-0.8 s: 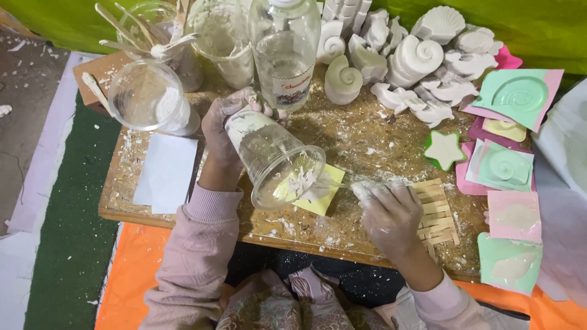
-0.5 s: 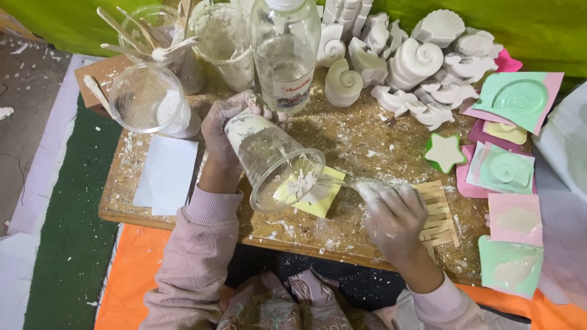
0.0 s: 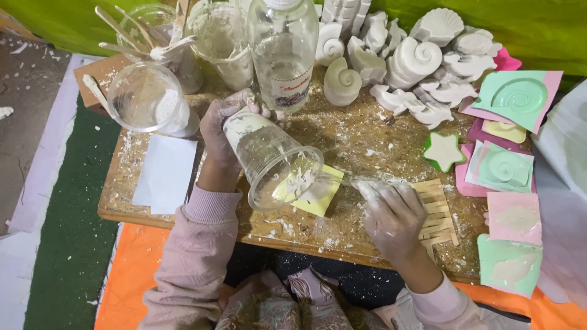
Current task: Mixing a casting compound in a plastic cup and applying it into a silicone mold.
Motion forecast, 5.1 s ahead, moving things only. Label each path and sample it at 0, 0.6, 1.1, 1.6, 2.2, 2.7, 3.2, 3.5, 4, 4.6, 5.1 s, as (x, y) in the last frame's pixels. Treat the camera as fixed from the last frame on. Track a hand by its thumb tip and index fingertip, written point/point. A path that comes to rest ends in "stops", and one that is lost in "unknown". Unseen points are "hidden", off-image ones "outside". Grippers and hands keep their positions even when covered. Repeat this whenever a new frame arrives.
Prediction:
clear plastic cup with casting compound: (271, 160) (271, 160) (271, 161) (271, 159) (272, 158) (267, 154) (275, 156) (274, 162) (275, 163) (284, 149) (286, 158)
thin plaster-coated stirring tool: (336, 182) (335, 184) (335, 186) (331, 192) (337, 187) (355, 202) hidden hidden hidden hidden hidden
left hand: (231, 101)/(253, 109) (233, 99)/(255, 107) (233, 99)/(255, 106) (233, 99)/(253, 107) (234, 98)/(254, 106) (231, 98)/(253, 104) (256, 109)/(273, 112) (256, 107)/(266, 116) (270, 113)/(282, 122) (274, 110)/(284, 123) (277, 112)/(285, 120)
right hand: (372, 189)/(359, 188) (368, 196)/(354, 189) (371, 199)/(360, 192) (363, 198)/(350, 193) (373, 198)/(358, 190) (385, 208)/(374, 204) (294, 173)/(298, 174) (305, 181)/(306, 181) (313, 174)/(310, 177) (313, 151)/(322, 159) (327, 165)/(336, 179)

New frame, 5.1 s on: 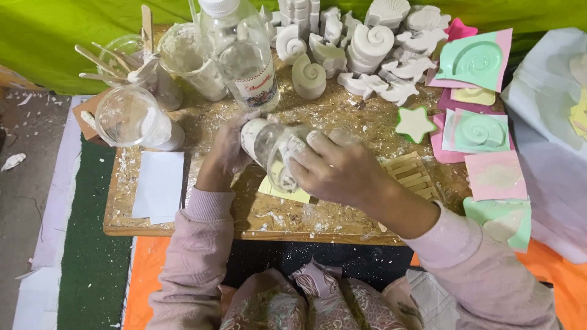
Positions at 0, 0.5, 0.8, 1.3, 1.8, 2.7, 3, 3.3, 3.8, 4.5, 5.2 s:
clear plastic cup with casting compound: (272, 151) (279, 157) (279, 155) (265, 160) (256, 164) (259, 161) (263, 160) (267, 160) (269, 158) (279, 155) (283, 156)
thin plaster-coated stirring tool: hidden (297, 165) (297, 168) hidden hidden (270, 170) (268, 169) (281, 169) (297, 169) (306, 169) (323, 173)
left hand: (257, 110)/(266, 116) (253, 114)/(264, 116) (253, 108)/(262, 116) (249, 112)/(267, 120) (242, 115)/(258, 124) (241, 109)/(255, 118) (244, 111)/(257, 118) (248, 111)/(265, 120) (243, 110)/(255, 115) (246, 115)/(258, 117) (260, 117)/(270, 120)
right hand: (299, 146)/(311, 158) (313, 155)/(321, 168) (317, 171)/(317, 172) (294, 168)/(298, 179) (273, 177)/(276, 180) (282, 190)/(289, 197) (282, 186)/(289, 189) (292, 170)/(294, 175) (318, 176)/(319, 179) (321, 175)/(319, 173) (351, 173)/(341, 173)

